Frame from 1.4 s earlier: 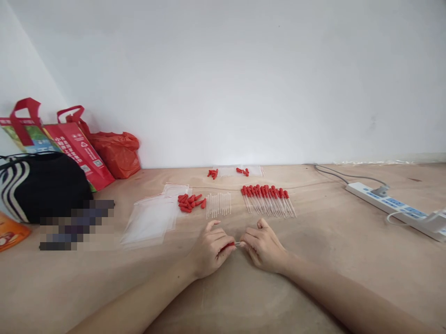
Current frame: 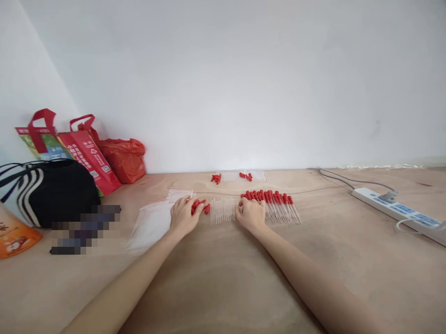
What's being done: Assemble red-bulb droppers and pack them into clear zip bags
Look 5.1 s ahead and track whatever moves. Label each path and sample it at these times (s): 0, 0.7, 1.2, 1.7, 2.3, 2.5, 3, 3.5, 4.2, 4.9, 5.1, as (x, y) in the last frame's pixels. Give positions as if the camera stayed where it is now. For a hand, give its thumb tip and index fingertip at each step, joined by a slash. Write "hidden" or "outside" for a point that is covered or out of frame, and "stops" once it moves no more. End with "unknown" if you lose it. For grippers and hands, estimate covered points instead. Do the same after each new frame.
red rubber bulb: hidden hidden hidden (212, 212) (224, 236) (223, 238) (228, 238) (229, 243) (231, 250) (230, 245) (228, 243)
clear glass dropper tube: hidden hidden hidden hidden (246, 243) (243, 243) (240, 238) (239, 243) (238, 249) stops
left hand: (202, 206)/(200, 201) (217, 210)/(215, 205) (217, 208)/(215, 209) (217, 209)/(217, 210) (225, 238)/(228, 237) (225, 239)/(227, 239) (229, 240)/(231, 239) (231, 243)/(232, 247) (234, 251)/(233, 255) (232, 246)/(231, 249) (228, 242)/(231, 238)

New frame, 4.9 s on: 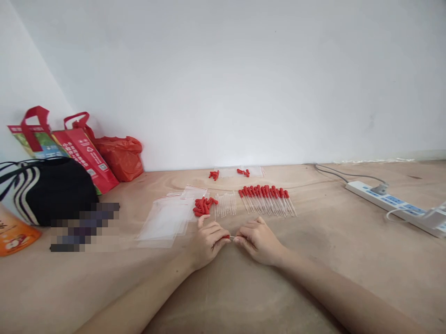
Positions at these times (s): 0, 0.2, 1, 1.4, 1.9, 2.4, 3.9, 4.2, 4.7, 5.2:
red rubber bulb: (227, 238) (225, 236) (245, 193) hidden hidden hidden hidden hidden hidden hidden
red rubber bulb: hidden hidden hidden hidden hidden (219, 232) (229, 236) (229, 238) (232, 239) (225, 233)
clear glass dropper tube: hidden hidden hidden hidden hidden (242, 225) (239, 235) (238, 237) (238, 239) (238, 232)
left hand: (229, 238)/(229, 242) (226, 235)/(228, 231) (218, 236)/(220, 233) (215, 208)/(215, 208) (218, 205)/(223, 206) (223, 238)/(221, 231) (231, 237)/(235, 240) (231, 237)/(234, 241) (231, 240)/(235, 244) (231, 236)/(232, 231)
right hand: (237, 239)/(238, 244) (241, 241)/(240, 245) (245, 200)/(247, 201) (239, 201)/(240, 204) (234, 201)/(236, 202) (252, 227)/(255, 229) (246, 234)/(248, 238) (246, 234)/(247, 240) (243, 235)/(244, 245) (240, 233)/(241, 235)

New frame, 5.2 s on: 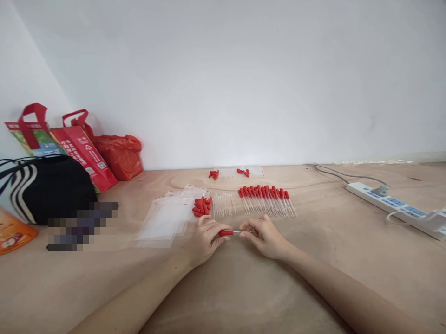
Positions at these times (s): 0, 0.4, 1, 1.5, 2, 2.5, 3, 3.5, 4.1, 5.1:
red rubber bulb: (225, 233) (229, 238) (267, 191) hidden hidden hidden hidden hidden hidden hidden
clear glass dropper tube: (238, 232) (236, 238) (269, 201) hidden hidden hidden hidden hidden hidden hidden
red rubber bulb: hidden hidden hidden hidden hidden (202, 212) (206, 214) (225, 237) (232, 231) (231, 239)
clear glass dropper tube: hidden hidden hidden hidden hidden (247, 210) (255, 220) (247, 229) (244, 228) (241, 240)
left hand: (231, 236)/(231, 231) (230, 237)/(236, 236) (222, 232)/(225, 218) (216, 226)/(218, 224) (200, 207)/(197, 206) (209, 210)/(202, 211) (211, 214)/(209, 216) (226, 238)/(229, 231) (231, 232)/(235, 232) (234, 238)/(235, 243)
right hand: (240, 233)/(241, 235) (240, 234)/(240, 243) (266, 199)/(265, 198) (255, 197)/(257, 199) (236, 201)/(238, 205) (248, 212)/(251, 214) (260, 223)/(262, 227) (255, 232)/(258, 232) (250, 227)/(253, 231) (248, 236)/(249, 242)

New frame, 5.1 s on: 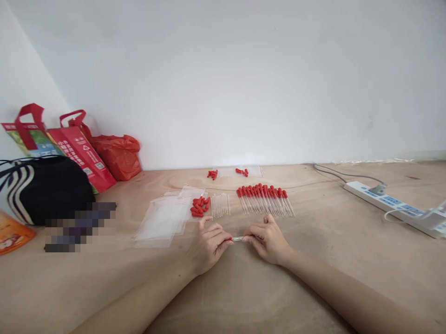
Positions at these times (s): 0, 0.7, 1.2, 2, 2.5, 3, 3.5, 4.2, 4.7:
red rubber bulb: (229, 239) (229, 236) (269, 183) hidden hidden hidden hidden hidden hidden
clear glass dropper tube: (238, 239) (236, 237) (274, 193) hidden hidden hidden hidden hidden hidden
red rubber bulb: hidden hidden hidden hidden (192, 210) (216, 225) (225, 231) (229, 239) (229, 241)
clear glass dropper tube: hidden hidden hidden hidden hidden (250, 211) (238, 232) (238, 239) (238, 240)
left hand: (232, 238)/(232, 243) (231, 236)/(231, 241) (221, 232)/(223, 228) (198, 210)/(194, 211) (198, 212)/(197, 210) (218, 225)/(217, 224) (227, 234)/(230, 233) (232, 241)/(233, 243) (232, 242)/(231, 245)
right hand: (245, 235)/(246, 242) (239, 237)/(241, 246) (272, 195)/(271, 201) (230, 201)/(233, 204) (230, 202)/(231, 204) (255, 213)/(251, 213) (249, 234)/(243, 235) (247, 238)/(240, 239) (245, 239)/(243, 245)

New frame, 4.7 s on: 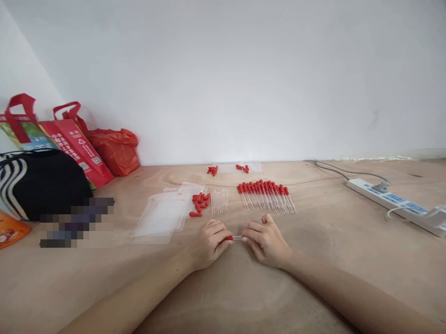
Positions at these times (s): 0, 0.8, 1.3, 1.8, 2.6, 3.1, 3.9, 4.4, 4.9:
red rubber bulb: (229, 238) (226, 231) (233, 187) stops
clear glass dropper tube: (238, 238) (235, 235) (236, 196) hidden hidden (237, 200) stops
red rubber bulb: (195, 214) (195, 214) (195, 214) (196, 214) (202, 213) (227, 227) (230, 237) stops
clear glass dropper tube: hidden hidden hidden hidden hidden (248, 219) (239, 236) stops
left hand: (233, 239)/(232, 242) (227, 231)/(229, 228) (197, 215)/(197, 213) (197, 215)/(196, 217) (202, 215)/(205, 211) (225, 229)/(229, 226) (233, 237)/(235, 240) (233, 241)/(233, 244) (232, 237)/(233, 241)
right hand: (246, 236)/(243, 242) (243, 236)/(243, 240) (237, 195)/(240, 201) (238, 196)/(241, 201) (226, 196)/(228, 200) (258, 224)/(249, 220) (251, 235)/(239, 233) (248, 238)/(242, 241) (242, 237)/(238, 239)

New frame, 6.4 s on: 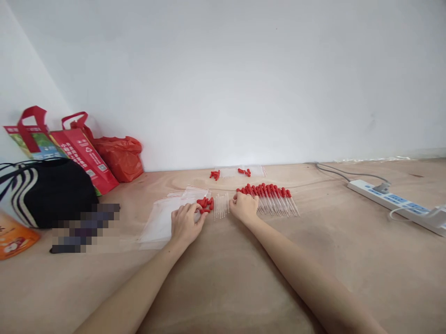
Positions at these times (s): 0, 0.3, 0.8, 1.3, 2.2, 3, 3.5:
red rubber bulb: (204, 211) (205, 211) (205, 214) (221, 226) (235, 238) (237, 245) (238, 241)
clear glass dropper tube: hidden hidden hidden (252, 205) (243, 237) (245, 245) (243, 242)
left hand: (205, 214)/(202, 212) (206, 214)/(203, 212) (204, 219)/(208, 209) (225, 227)/(226, 227) (237, 238)/(240, 241) (240, 246)/(241, 251) (239, 242)/(240, 246)
right hand: (234, 201)/(235, 201) (229, 200)/(232, 199) (227, 199)/(230, 199) (259, 211)/(252, 209) (257, 238)/(244, 235) (253, 244)/(250, 248) (249, 240)/(246, 244)

